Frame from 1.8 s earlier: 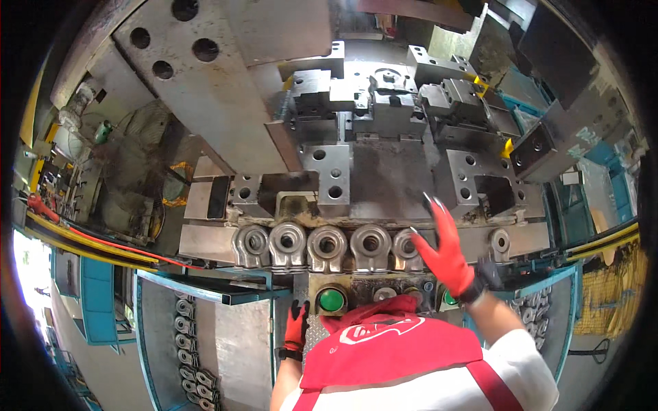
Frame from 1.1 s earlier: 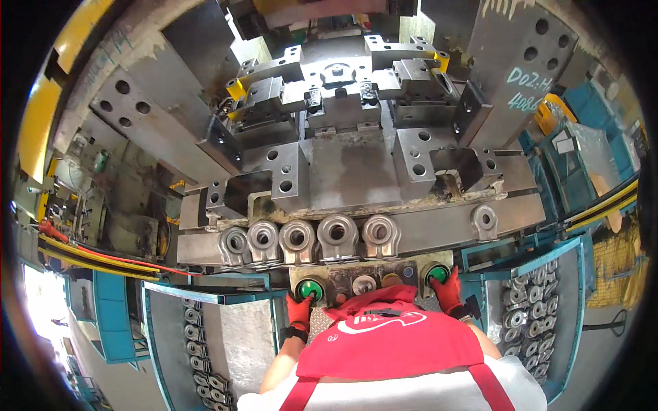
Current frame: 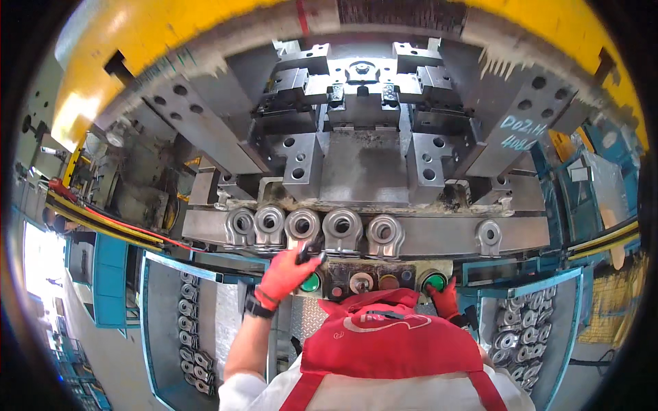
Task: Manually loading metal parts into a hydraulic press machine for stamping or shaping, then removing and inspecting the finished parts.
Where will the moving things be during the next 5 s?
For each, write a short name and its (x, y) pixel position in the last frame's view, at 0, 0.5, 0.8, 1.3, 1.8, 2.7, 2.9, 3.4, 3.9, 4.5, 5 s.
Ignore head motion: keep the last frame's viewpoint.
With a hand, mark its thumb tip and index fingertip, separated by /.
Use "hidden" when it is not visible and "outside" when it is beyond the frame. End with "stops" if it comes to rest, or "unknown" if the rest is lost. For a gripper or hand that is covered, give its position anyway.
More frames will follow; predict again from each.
stamped steel ring bracket: (361, 71) (365, 71) (361, 62) (379, 215) (384, 228) stops
stamped steel ring bracket: (489, 235) (489, 235) (489, 235) (489, 235) (487, 235) (374, 120) (365, 70) (363, 70) (363, 72) (363, 72) hidden
left hand: (320, 261)/(313, 249) (384, 78)/(350, 58) (372, 70)/(334, 49) (381, 247)/(354, 193) (397, 249)/(371, 216) (247, 268)/(229, 260) (242, 283)/(228, 278) (261, 293)/(249, 287) (300, 291)/(296, 287) (308, 287)/(290, 280) (304, 285)/(287, 277)
right hand: (426, 288)/(456, 278) (427, 297)/(452, 292) (438, 299)/(456, 295) (492, 262)/(511, 257) (472, 250)/(498, 229) (377, 148)/(405, 102) (360, 84)/(392, 55) (344, 82)/(371, 61) (416, 251)/(435, 226) (426, 291)/(456, 279) (425, 288)/(456, 277)

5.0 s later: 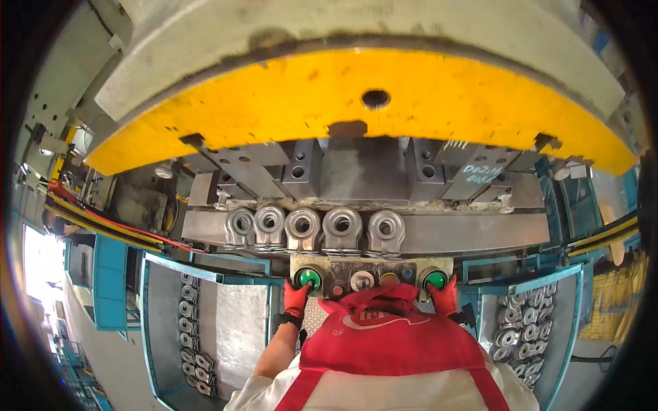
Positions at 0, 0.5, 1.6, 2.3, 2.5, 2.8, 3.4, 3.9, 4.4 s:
stamped steel ring bracket: hidden hidden (362, 85) (388, 221) stops
left hand: (305, 285)/(288, 277) (310, 285)/(295, 281) (368, 115)/(338, 71) (401, 242)/(373, 213) (398, 251)/(374, 226) (375, 277)/(370, 270) (458, 241)/(453, 236) (466, 245)/(461, 242) (464, 251)/(460, 249)
right hand: (426, 286)/(456, 275) (427, 287)/(456, 274) (463, 292)/(473, 289) (476, 273)/(479, 265) (472, 271)/(475, 262) (461, 278)/(469, 269) (489, 251)/(485, 246) (480, 253)/(475, 248) (484, 251)/(479, 246)

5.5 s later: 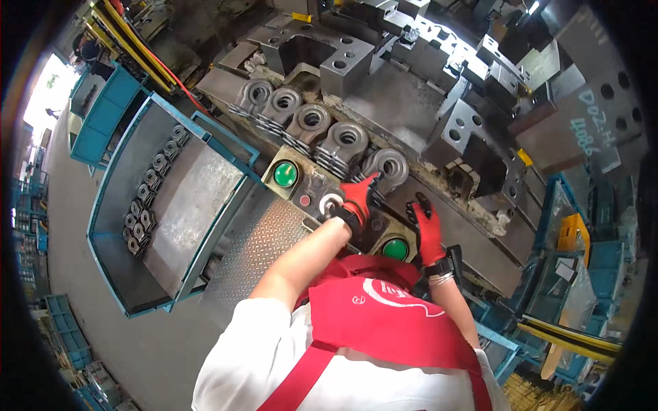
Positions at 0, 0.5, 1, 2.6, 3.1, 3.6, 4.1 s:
stack of steel ring brackets: (385, 172) (382, 175) (385, 192) (134, 244) (156, 210) (162, 206) (153, 204)
left hand: (378, 179)/(375, 173) (379, 195)/(387, 187) (389, 199)/(379, 179) (144, 249)/(147, 238) (163, 214)/(164, 212) (167, 210)/(170, 211) (191, 204)/(195, 201)
right hand: (415, 206)/(417, 197) (401, 178)/(398, 169) (408, 187)/(399, 184) (268, 231)/(272, 230) (283, 260)/(295, 260) (264, 264)/(277, 264) (238, 263)/(254, 261)

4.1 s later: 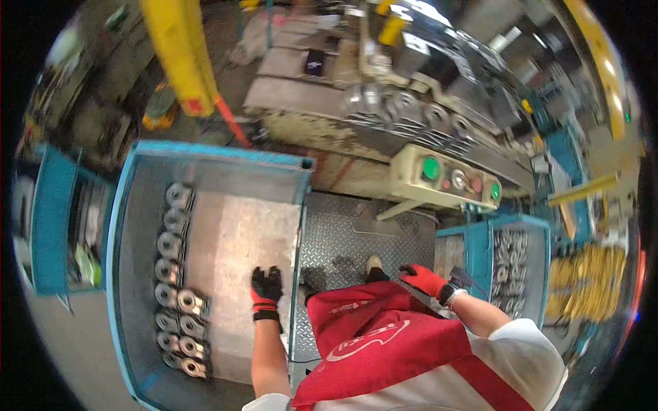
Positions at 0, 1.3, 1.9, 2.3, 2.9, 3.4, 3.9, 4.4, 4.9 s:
stack of steel ring brackets: (459, 129) (459, 139) (490, 151) (392, 227) (220, 293) (189, 285) (190, 293) stops
left hand: (262, 270)/(261, 265) (438, 153)/(439, 148) (451, 176)/(456, 170) (381, 248)/(374, 234) (251, 290)/(246, 284) (210, 282)/(207, 278) (209, 297)/(215, 289) (322, 216)/(327, 208) (433, 150)/(430, 140)
right hand: (402, 278)/(404, 269) (447, 139)/(443, 135) (472, 158)/(470, 139) (379, 213)/(364, 185) (232, 277)/(223, 262) (324, 250)/(327, 243) (363, 253)/(367, 245) (413, 198)/(414, 192) (428, 125)/(425, 118)

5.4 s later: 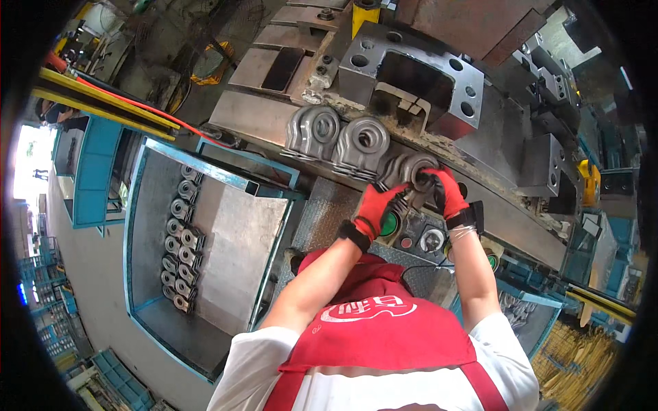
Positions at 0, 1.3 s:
stack of steel ring brackets: (413, 176) (205, 230)
left hand: (402, 192)/(397, 181) (215, 238)/(213, 235)
right hand: (427, 181)/(423, 169) (250, 176)/(253, 144)

